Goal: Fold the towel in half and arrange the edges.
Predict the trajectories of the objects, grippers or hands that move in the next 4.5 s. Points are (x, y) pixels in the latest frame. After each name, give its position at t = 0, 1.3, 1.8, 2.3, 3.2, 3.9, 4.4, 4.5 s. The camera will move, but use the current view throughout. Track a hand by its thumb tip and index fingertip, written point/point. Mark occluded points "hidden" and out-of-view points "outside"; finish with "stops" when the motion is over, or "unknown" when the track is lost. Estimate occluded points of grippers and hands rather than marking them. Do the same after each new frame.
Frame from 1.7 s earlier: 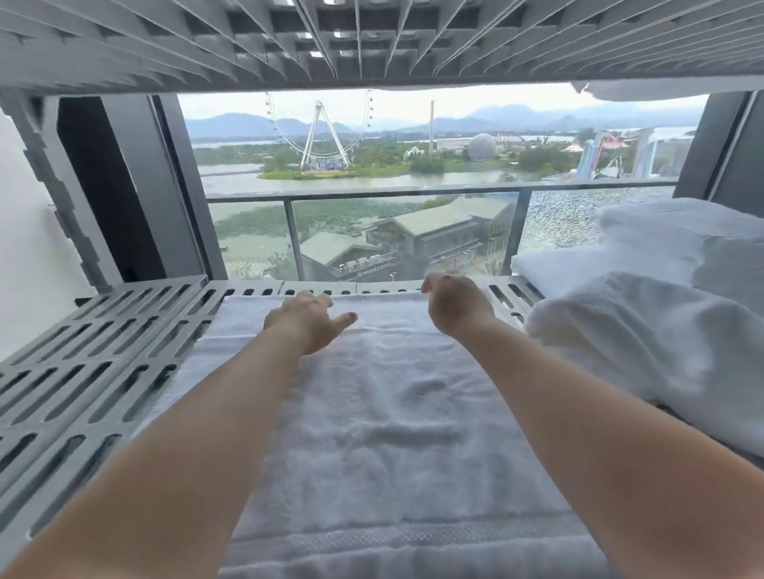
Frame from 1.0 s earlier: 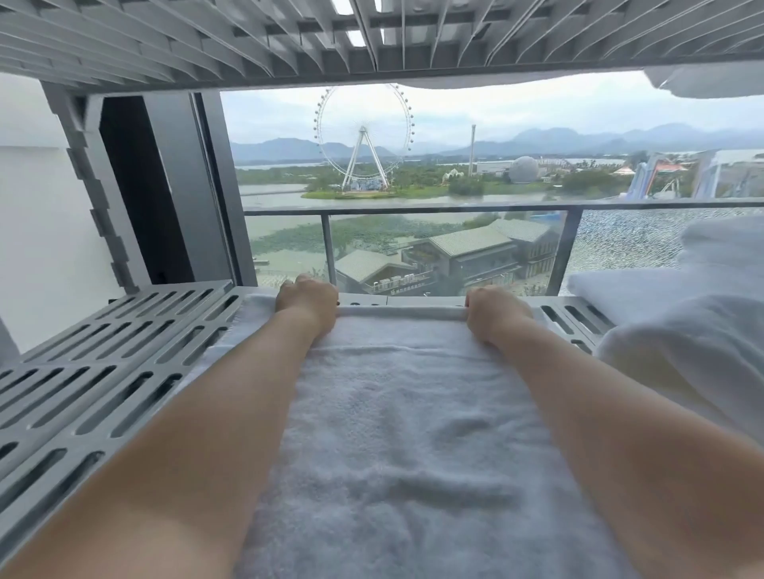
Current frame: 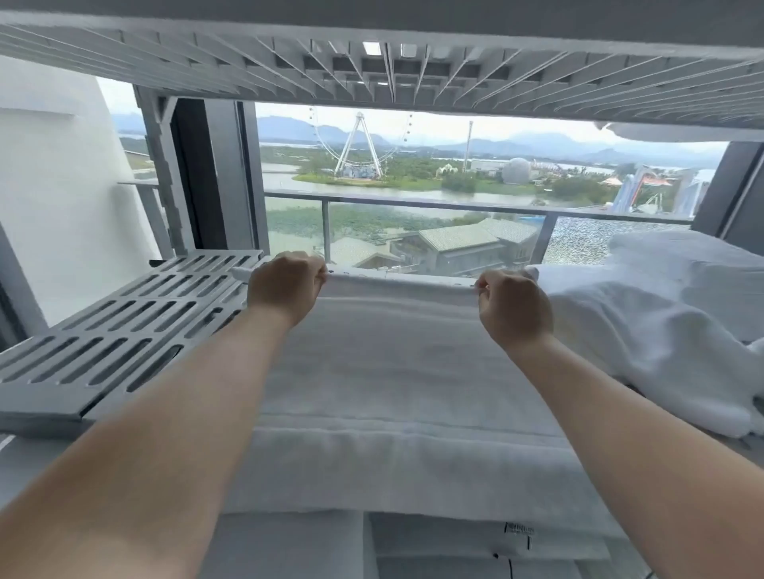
white hand towel: (394, 394) (387, 409) (378, 378) (372, 368) (381, 380) (377, 356) (373, 328) (376, 320)
left hand: (319, 271)/(316, 275) (343, 317)/(324, 297) (332, 290)/(322, 278) (351, 316)/(350, 317) (327, 435)/(346, 395) (259, 363)/(273, 364) (283, 281)/(297, 280) (292, 266)/(305, 265)
right hand: (491, 291)/(482, 289) (444, 330)/(456, 316) (437, 307)/(449, 298) (403, 331)/(406, 313) (465, 453)/(445, 419) (497, 380)/(488, 377) (486, 312)/(471, 309) (484, 298)/(471, 291)

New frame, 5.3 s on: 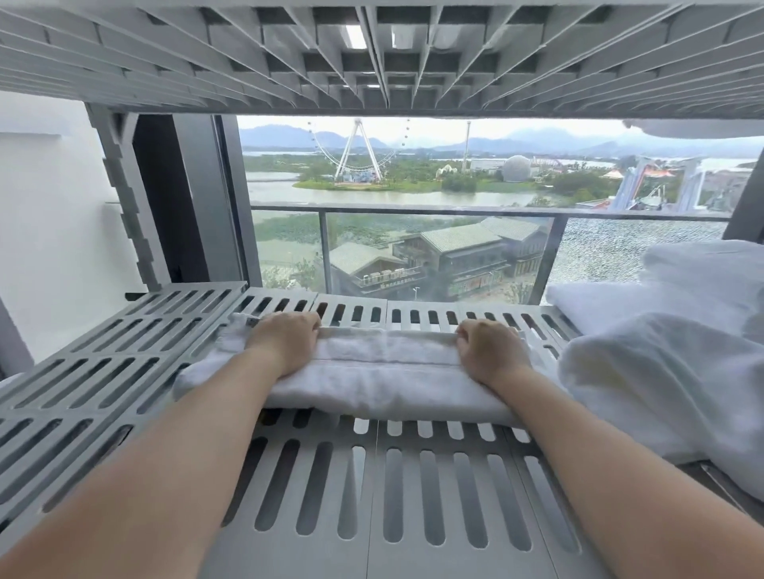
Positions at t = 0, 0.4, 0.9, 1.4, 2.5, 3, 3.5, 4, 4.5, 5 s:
white hand towel: (384, 370) (384, 371) (369, 376) (380, 375) (402, 376) (403, 381) (397, 402) (404, 405) (382, 403) (283, 390)
left hand: (312, 324)/(313, 335) (346, 325)/(349, 328) (359, 344)/(354, 330) (352, 352)/(348, 328) (394, 354)/(386, 335) (399, 369)/(387, 342) (396, 393)/(384, 358) (398, 402)/(391, 368) (391, 413)/(375, 367) (229, 348)/(243, 348)
right hand: (464, 333)/(461, 334) (425, 327)/(430, 318) (380, 352)/(384, 335) (407, 352)/(417, 335) (515, 385)/(533, 425) (514, 388)/(533, 390) (503, 388)/(518, 382) (508, 387)/(516, 366) (456, 343)/(451, 317) (306, 337)/(291, 303)

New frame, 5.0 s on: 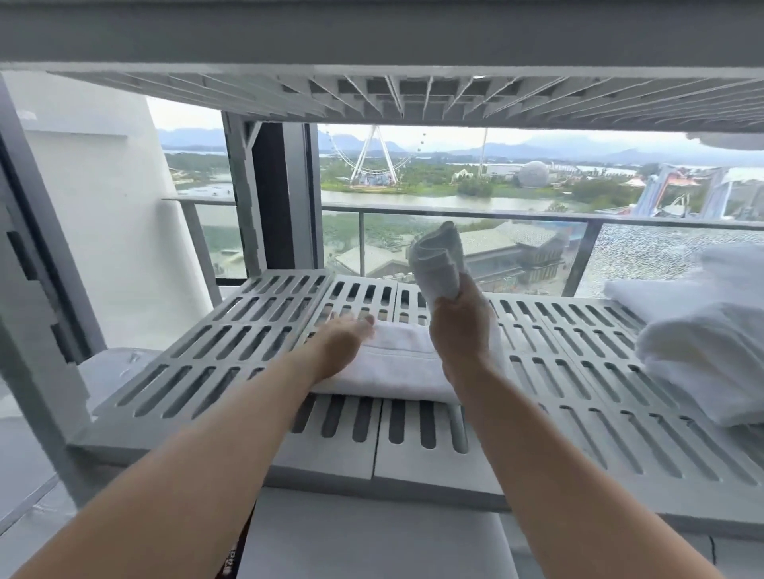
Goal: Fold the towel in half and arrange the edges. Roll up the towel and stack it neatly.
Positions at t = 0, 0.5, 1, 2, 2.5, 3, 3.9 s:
white hand towel: (412, 352) (409, 342) (388, 347) (411, 352) (476, 376) (555, 396) (564, 376)
left hand: (368, 316)/(366, 320) (324, 282)/(367, 305) (330, 343)/(340, 288) (397, 315)/(393, 311) (438, 345)/(434, 320) (538, 400)/(508, 361) (557, 388)/(537, 352)
right hand: (448, 306)/(435, 278) (370, 358)/(357, 330) (400, 325)/(401, 300) (398, 378)/(398, 357) (541, 380)/(525, 374) (601, 409)/(621, 390) (612, 392)/(614, 346)

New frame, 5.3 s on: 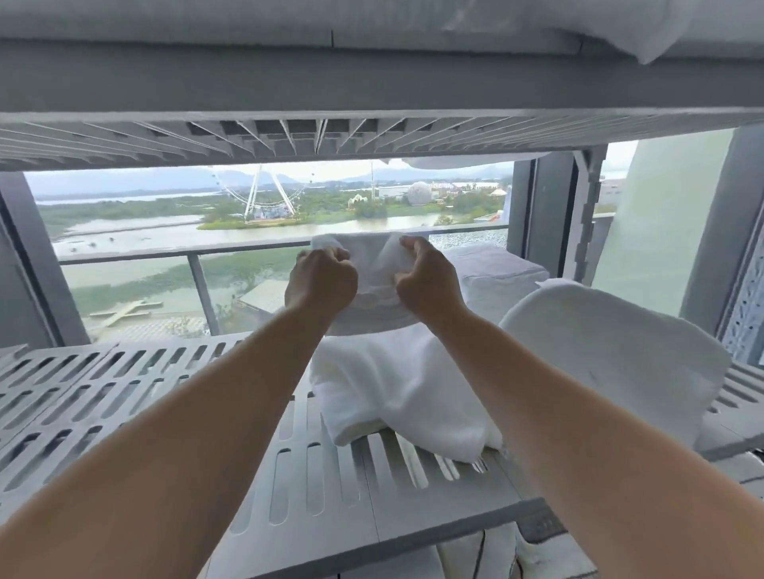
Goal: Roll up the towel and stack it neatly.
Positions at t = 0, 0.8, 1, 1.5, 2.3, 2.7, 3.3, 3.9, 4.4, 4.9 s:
white hand towel: (374, 284) (394, 247) (393, 254) (398, 284) (390, 288) stops
white hand towel: (400, 384) (400, 384) (400, 384) (400, 384) (400, 384) (400, 384) (400, 384) (400, 384) (397, 392) (372, 416)
left hand: (338, 267)/(351, 254) (373, 238)/(377, 227) (374, 250)/(377, 240) (382, 289)/(383, 283) (376, 296)/(380, 296) (380, 303)/(377, 301) (378, 292)/(374, 298) (380, 318)/(375, 317) (370, 368)/(358, 339) (331, 405)/(326, 378)
right hand: (404, 277)/(404, 241) (422, 245)/(420, 218) (417, 253)/(414, 228) (422, 283)/(416, 265) (400, 297)/(400, 288) (401, 305)/(400, 292) (404, 296)/(404, 301) (401, 308)/(398, 302) (389, 410)/(394, 365) (391, 397)/(404, 417)

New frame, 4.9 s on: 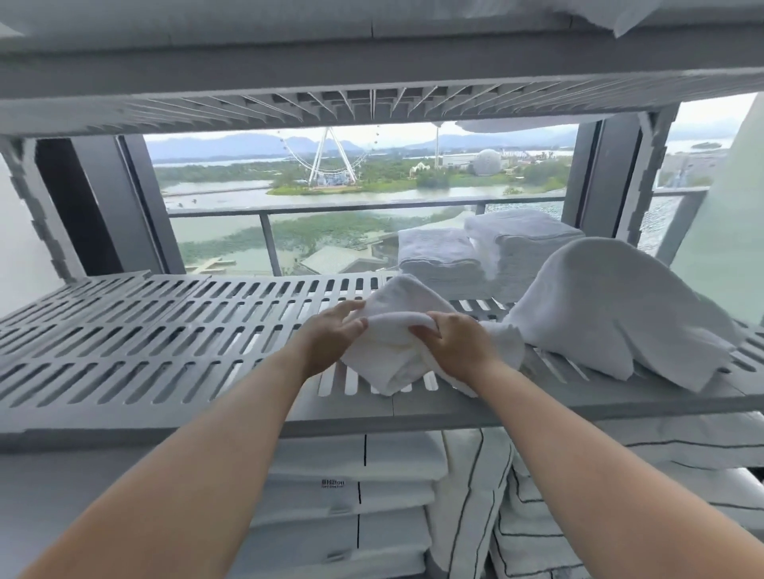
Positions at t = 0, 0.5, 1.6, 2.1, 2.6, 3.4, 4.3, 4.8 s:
white hand towel: (400, 338) (304, 334) (261, 327) (240, 340) (252, 354) (227, 363) (276, 383) (278, 374)
left hand: (366, 320)/(366, 304) (235, 284)/(241, 292) (218, 337)/(224, 325) (189, 305)/(167, 337) (181, 362)/(196, 345) (104, 328)/(127, 333) (211, 303)/(215, 305) (205, 292)/(206, 294)
right hand: (414, 320)/(425, 340) (302, 288)/(306, 307) (255, 336)/(273, 314) (235, 308)/(254, 311) (265, 355)/(262, 345) (293, 318)/(287, 326) (314, 304)/(315, 305) (308, 301)/(315, 301)

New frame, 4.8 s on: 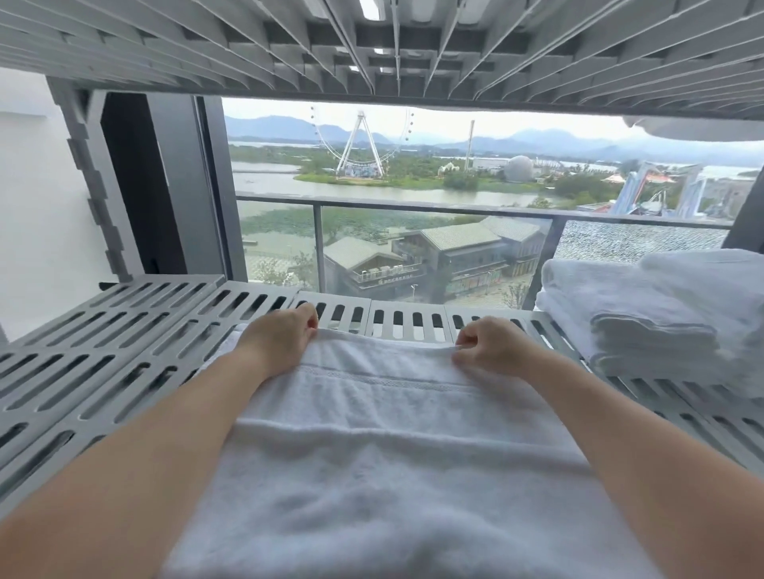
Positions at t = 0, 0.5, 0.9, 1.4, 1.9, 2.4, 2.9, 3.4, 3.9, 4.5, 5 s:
white hand towel: (394, 448) (388, 443) (392, 441) (391, 435) (390, 424) (389, 409) (387, 444) (364, 489) (371, 517) (371, 517) (381, 466)
left hand: (309, 324)/(311, 327) (307, 322)/(309, 326) (296, 313)/(308, 313) (301, 327)/(315, 330) (344, 345)/(334, 355) (304, 411)/(294, 409) (223, 576)/outside outside outside (298, 379)/(295, 355) (283, 326)/(298, 320)
right hand: (454, 356)/(462, 356) (452, 339)/(455, 337) (464, 330)/(469, 332) (457, 337)/(466, 343) (431, 354)/(437, 363) (489, 432)/(480, 425) outside outside outside (490, 386)/(479, 375) (491, 350)/(468, 334)

